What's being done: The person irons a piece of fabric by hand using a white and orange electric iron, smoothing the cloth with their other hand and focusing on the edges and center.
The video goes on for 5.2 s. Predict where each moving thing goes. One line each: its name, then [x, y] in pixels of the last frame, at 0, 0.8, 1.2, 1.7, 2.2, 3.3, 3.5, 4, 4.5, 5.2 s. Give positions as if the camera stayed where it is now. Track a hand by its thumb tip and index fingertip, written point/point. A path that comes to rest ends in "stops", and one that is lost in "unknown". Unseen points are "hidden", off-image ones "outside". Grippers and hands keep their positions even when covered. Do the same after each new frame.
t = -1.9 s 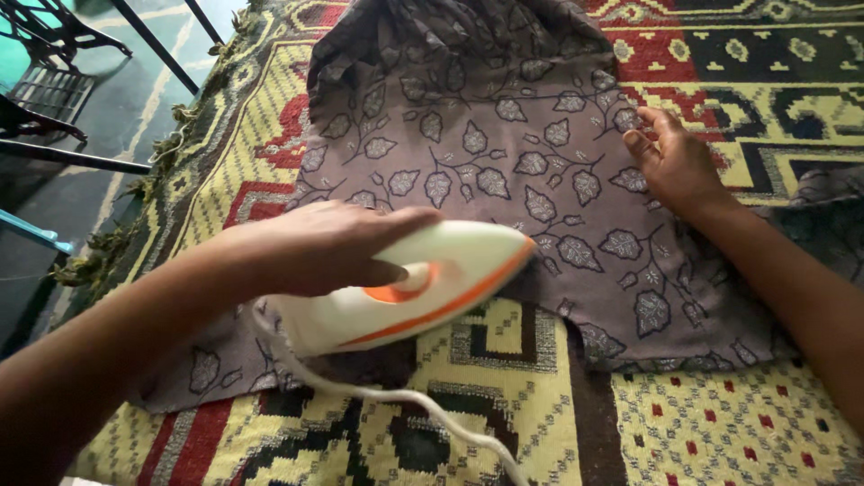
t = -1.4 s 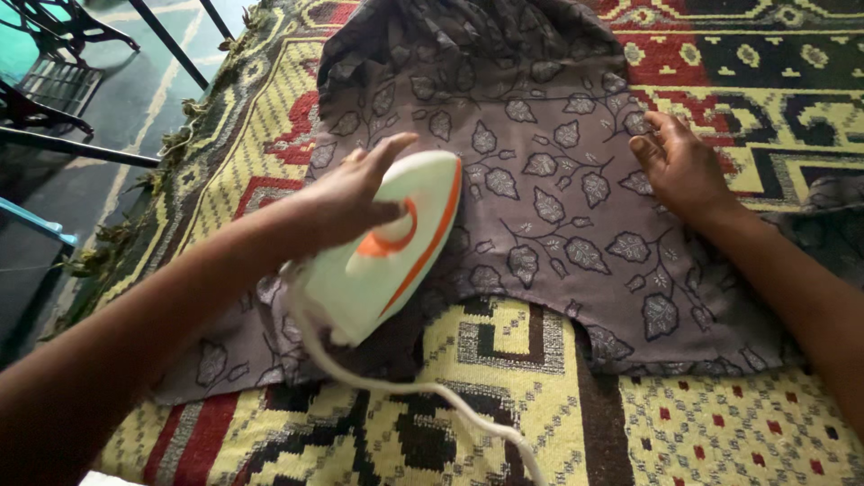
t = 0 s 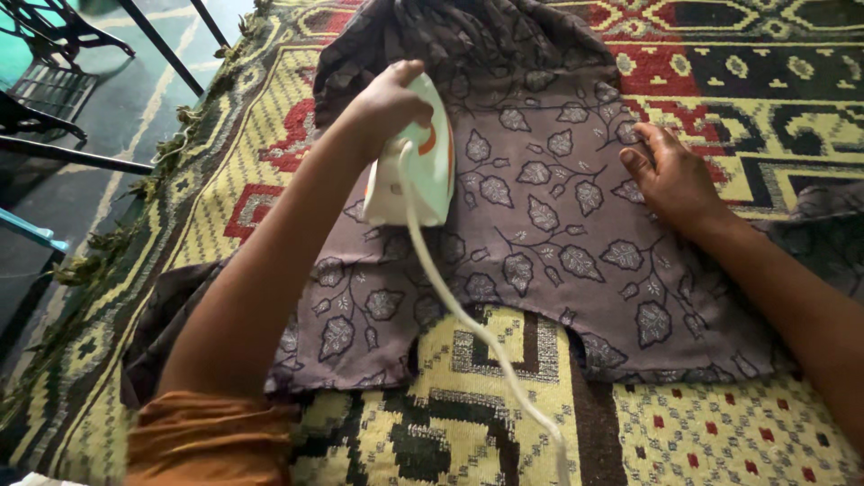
white and orange electric iron: [413, 155] [405, 160] [359, 281] [363, 200] [347, 199] [304, 250] [281, 304] [308, 185] [360, 269] [442, 155]
left hand: [426, 119]/[424, 64] [420, 134]/[428, 76] [362, 272]/[371, 187] [363, 185]/[361, 119] [352, 176]/[349, 109] [297, 235]/[304, 163] [281, 292]/[291, 200] [311, 158]/[313, 101] [361, 259]/[364, 178] [459, 108]/[445, 62]

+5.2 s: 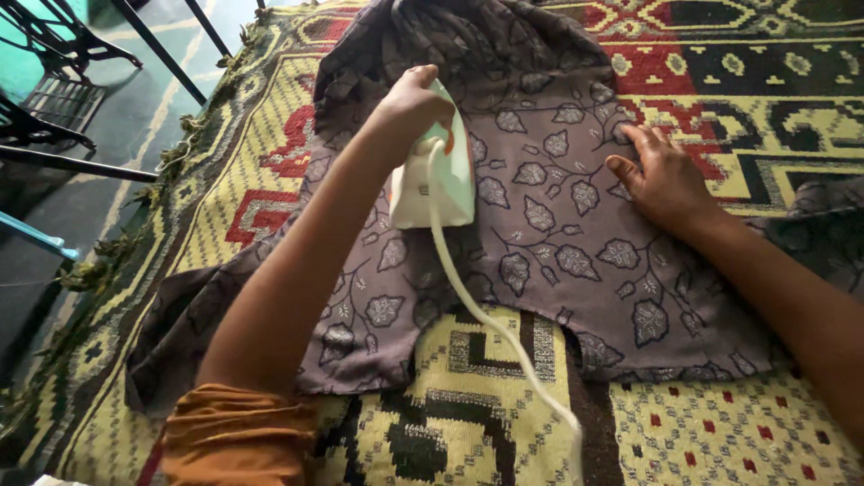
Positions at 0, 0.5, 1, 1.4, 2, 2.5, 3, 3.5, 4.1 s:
white and orange electric iron: [433, 161] [482, 260] [506, 145] [511, 192] [537, 163] [548, 213] [518, 209] [671, 278] [617, 287]
left hand: [449, 114]/[436, 70] [505, 220]/[492, 149] [529, 97]/[522, 81] [540, 145]/[530, 101] [570, 103]/[563, 75] [571, 141]/[558, 123] [430, 317]/[438, 274] [410, 317]/[412, 255] [389, 342]/[413, 319]
right hand: [609, 159]/[628, 125] [610, 161]/[630, 125] [610, 161]/[630, 124] [610, 160]/[630, 124] [635, 157]/[640, 119] [634, 148]/[639, 110] [528, 177]/[544, 121] [695, 267]/[656, 202] [589, 281]/[563, 237]

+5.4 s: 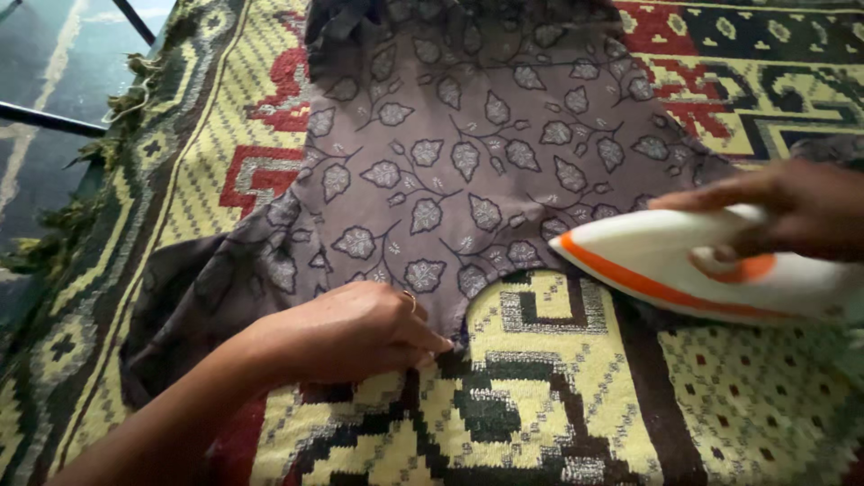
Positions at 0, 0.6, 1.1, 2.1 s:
white and orange electric iron: [715, 265] [667, 244] [571, 262] [781, 345]
left hand: [418, 361]/[439, 352] [422, 358]/[449, 350] [440, 274]/[445, 280] [437, 288]/[438, 288]
right hand: [702, 252]/[666, 210] [647, 236]/[613, 196] [556, 283]/[485, 254] [768, 328]/[741, 272]

